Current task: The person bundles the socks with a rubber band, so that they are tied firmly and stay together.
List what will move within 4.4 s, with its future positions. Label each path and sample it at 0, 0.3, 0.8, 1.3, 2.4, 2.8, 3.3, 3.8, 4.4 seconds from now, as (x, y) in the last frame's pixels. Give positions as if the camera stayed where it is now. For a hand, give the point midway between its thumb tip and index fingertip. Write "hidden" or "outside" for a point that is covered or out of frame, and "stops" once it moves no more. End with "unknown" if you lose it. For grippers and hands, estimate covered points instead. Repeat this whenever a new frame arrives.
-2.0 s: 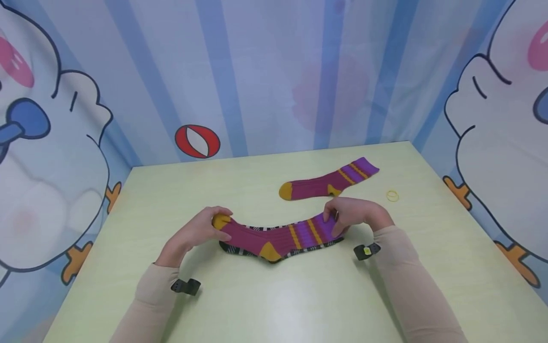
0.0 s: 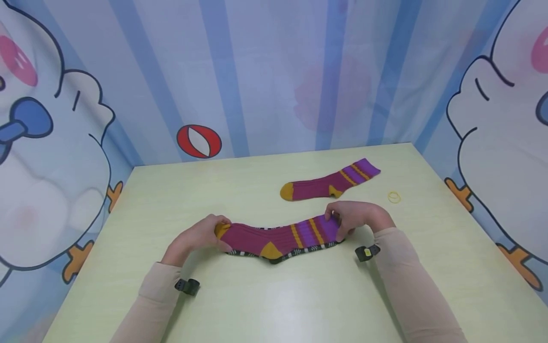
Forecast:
left hand: (235, 231) (234, 231) (234, 229) (244, 203) (278, 185) (280, 188) (284, 184) (286, 188) (285, 189)
right hand: (326, 225) (326, 225) (325, 222) (330, 203) (352, 171) (357, 168) (362, 164) (364, 164) (365, 168)

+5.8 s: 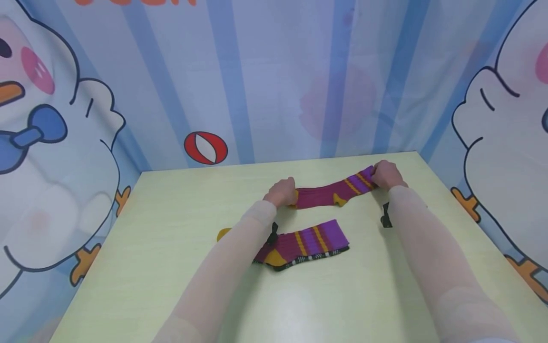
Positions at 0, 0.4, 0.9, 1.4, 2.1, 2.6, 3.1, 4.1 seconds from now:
magenta and purple sock with yellow toe: (335, 192) (335, 193) (335, 192) (333, 194) (325, 192) (317, 196) (310, 198) (300, 209)
left hand: (291, 192) (292, 190) (292, 196) (290, 195) (286, 188) (279, 183) (272, 181) (261, 187)
right hand: (364, 176) (365, 175) (365, 177) (368, 177) (360, 176) (352, 179) (348, 179) (339, 186)

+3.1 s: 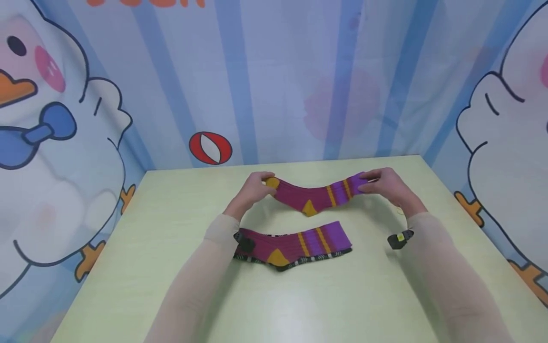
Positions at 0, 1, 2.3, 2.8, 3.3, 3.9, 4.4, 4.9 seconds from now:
magenta and purple sock with yellow toe: (313, 199) (303, 210) (289, 221) (286, 230) (285, 243) stops
left hand: (275, 182) (265, 188) (240, 199) (236, 207) (234, 219) (234, 225) (236, 228) (228, 233)
right hand: (351, 181) (342, 188) (335, 213) (335, 221) (333, 227) (328, 230) stops

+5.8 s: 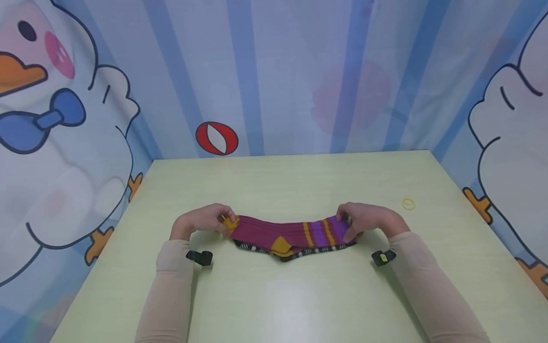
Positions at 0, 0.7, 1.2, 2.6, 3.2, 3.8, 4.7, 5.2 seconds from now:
left hand: (235, 224) (236, 213) (237, 214) (237, 211) (261, 191) (271, 188) (303, 208) (312, 221)
right hand: (336, 226) (335, 226) (335, 226) (335, 220) (324, 199) (319, 189) (363, 179) (385, 182)

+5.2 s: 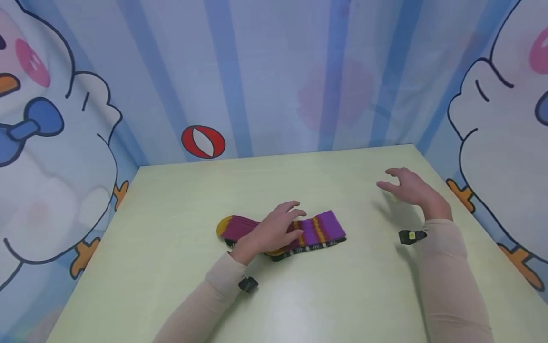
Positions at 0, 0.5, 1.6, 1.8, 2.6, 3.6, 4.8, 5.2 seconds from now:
yellow rubber band: (394, 198) (394, 198) (393, 198) (392, 198) (390, 196) (388, 184) (371, 187) (343, 201)
left hand: (301, 220) (310, 220) (313, 236) (312, 236) (307, 236) (303, 232) (301, 223) (298, 221)
right hand: (372, 177) (384, 183) (386, 192) (386, 193) (385, 191) (376, 173) (355, 178) (330, 194)

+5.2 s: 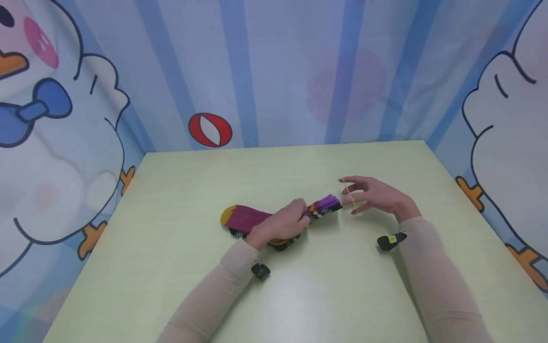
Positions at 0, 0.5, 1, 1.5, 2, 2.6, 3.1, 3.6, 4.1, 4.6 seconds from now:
yellow rubber band: (350, 195) (333, 199) (316, 204) (312, 207) (309, 207) (316, 216) (315, 212) (314, 209) (313, 206) (321, 209)
right hand: (336, 188) (321, 193) (309, 197) (307, 203) (307, 207) (311, 198) (315, 187) (302, 195) (307, 199) (315, 199)

